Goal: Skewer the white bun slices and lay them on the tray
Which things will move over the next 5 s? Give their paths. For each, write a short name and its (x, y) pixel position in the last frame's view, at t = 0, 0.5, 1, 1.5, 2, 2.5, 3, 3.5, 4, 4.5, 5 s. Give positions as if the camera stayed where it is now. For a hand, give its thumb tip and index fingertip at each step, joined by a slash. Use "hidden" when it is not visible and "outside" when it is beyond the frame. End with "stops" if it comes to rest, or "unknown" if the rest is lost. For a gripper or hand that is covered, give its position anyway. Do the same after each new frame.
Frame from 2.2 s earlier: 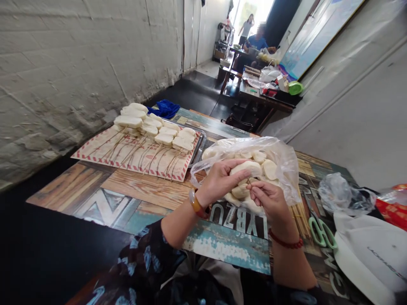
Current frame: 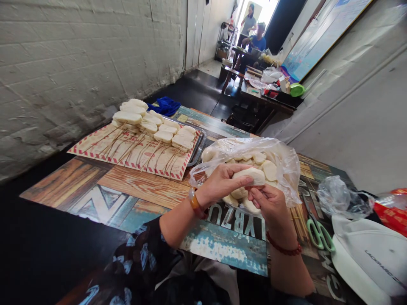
large white bun slice: (251, 176) (254, 186) (253, 184) (253, 185) (254, 186) (255, 187) (254, 185) (246, 172) (241, 166) (249, 170) (274, 167)
thin bamboo skewer: (250, 190) hidden hidden hidden hidden hidden hidden (243, 186) (239, 182) (249, 186) (273, 182)
left hand: (257, 182)/(260, 173) (259, 195)/(264, 180) (258, 188)/(259, 179) (257, 188)/(258, 179) (258, 190)/(260, 175) (258, 188)/(261, 180) (259, 187)/(261, 180) (250, 169)/(247, 159) (245, 163)/(242, 160) (247, 162)/(243, 157) (241, 178)/(241, 169)
right hand: (250, 189)/(246, 193) (252, 194)/(250, 199) (251, 195)/(250, 204) (253, 197)/(254, 208) (252, 199)/(258, 210) (252, 197)/(254, 207) (249, 193)/(249, 200) (242, 188)/(237, 194) (236, 188)/(233, 193) (249, 187)/(246, 190) (273, 184)/(267, 185)

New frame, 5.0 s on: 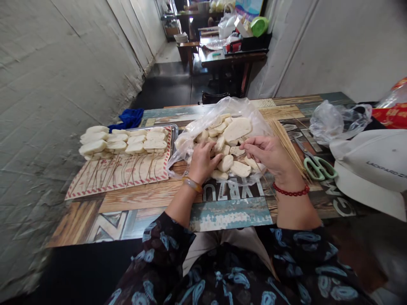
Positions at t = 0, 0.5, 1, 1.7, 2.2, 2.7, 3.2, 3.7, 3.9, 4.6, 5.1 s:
large white bun slice: (237, 130) (237, 129) (232, 134) (224, 151) (222, 158) stops
white bun slice: hidden (210, 138) (211, 142) (203, 141) (205, 143) (206, 144) stops
thin bamboo skewer: (242, 145) (242, 144) (237, 149) (231, 163) (231, 171) (231, 170) (231, 170) (231, 170) (231, 170) (230, 168) (229, 167)
left hand: (220, 154)/(218, 146) (209, 139)/(208, 141) (204, 140)/(205, 140) (203, 141)/(202, 136) (205, 142)/(204, 138) (206, 142)/(204, 139) (208, 143)/(206, 139) (211, 144)/(207, 140) (211, 145)/(208, 140) (206, 142)/(208, 139) (206, 144)/(207, 139)
right hand: (242, 146)/(240, 150) (242, 146)/(240, 151) (238, 151)/(238, 156) (232, 166)/(232, 171) (232, 171)/(231, 176) (232, 170)/(231, 175) (233, 171)/(231, 175) (232, 170)/(231, 175) stops

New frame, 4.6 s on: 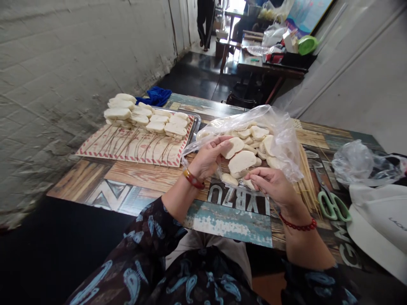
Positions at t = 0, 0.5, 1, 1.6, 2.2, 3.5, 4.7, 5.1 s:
large white bun slice: (242, 162) (241, 161) (241, 161) (242, 164) (246, 166) (250, 170) (241, 161) (243, 163)
white bun slice: (233, 147) (233, 146) (233, 147) (235, 149) (238, 150) (242, 156) (237, 147) (241, 149)
left hand: (233, 142)/(234, 140) (233, 144)/(233, 140) (236, 147)/(233, 142) (239, 149)/(236, 145) (238, 147)/(240, 142) (243, 153)/(246, 150) (243, 147)/(240, 148) (245, 149)/(243, 149)

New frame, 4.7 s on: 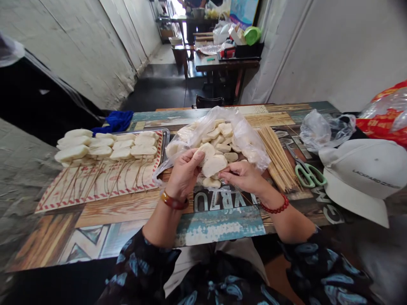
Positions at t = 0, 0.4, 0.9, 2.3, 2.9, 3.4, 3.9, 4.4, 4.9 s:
large white bun slice: (214, 165) (217, 166) (241, 147) (233, 158) (220, 173) (221, 168) stops
white bun slice: (205, 153) (209, 154) (234, 135) (222, 146) (209, 163) (210, 158) stops
thin bamboo skewer: (219, 175) (221, 177) (245, 158) (239, 169) (227, 182) (227, 177) (226, 178) (224, 176) (222, 177)
left hand: (206, 153)/(208, 154) (209, 154)/(211, 154) (197, 147)/(197, 146) (198, 147)/(198, 146) (189, 145)/(193, 146) (191, 145)/(195, 145) (193, 147)/(196, 145) (194, 148)/(196, 148) (195, 152)/(200, 148)
right hand: (217, 176)/(220, 183) (219, 175)/(224, 183) (242, 158)/(240, 161) (235, 169)/(234, 173) (224, 181)/(230, 188) (224, 178)/(226, 184) (222, 178)/(226, 185) (221, 176)/(222, 182) (218, 177)/(226, 185)

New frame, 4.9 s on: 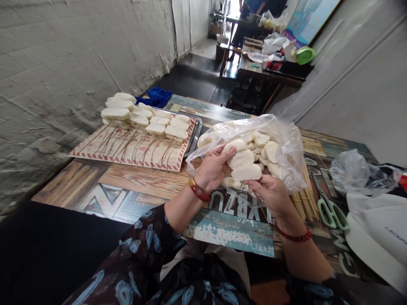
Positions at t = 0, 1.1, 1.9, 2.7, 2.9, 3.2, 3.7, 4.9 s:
white bun slice: (241, 160) (244, 161) (239, 158) (240, 158) (243, 152) (242, 152) (243, 153) (237, 161)
right hand: (246, 181)/(248, 191) (247, 180)/(248, 185) (247, 183)/(247, 192) (246, 182)/(244, 189) (250, 180)/(245, 185) (245, 178)/(243, 185) (241, 179)/(240, 184) (237, 184)/(237, 191)

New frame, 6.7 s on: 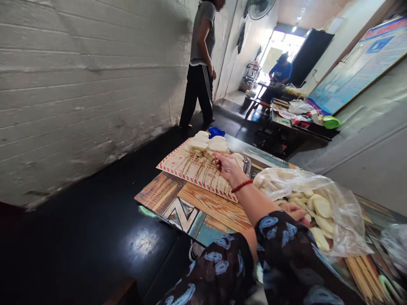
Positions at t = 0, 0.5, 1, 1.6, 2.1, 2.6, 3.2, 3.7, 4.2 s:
thin bamboo skewer: hidden hidden hidden hidden hidden hidden (375, 234) (339, 245) (309, 241)
right hand: (210, 154)/(212, 158) (203, 154)/(204, 154) (220, 184)/(219, 189) (380, 270)/(355, 257) (377, 247)/(361, 238) (363, 242)/(358, 243) (387, 244)/(381, 244) (337, 251)/(336, 244) (301, 250)/(303, 246)

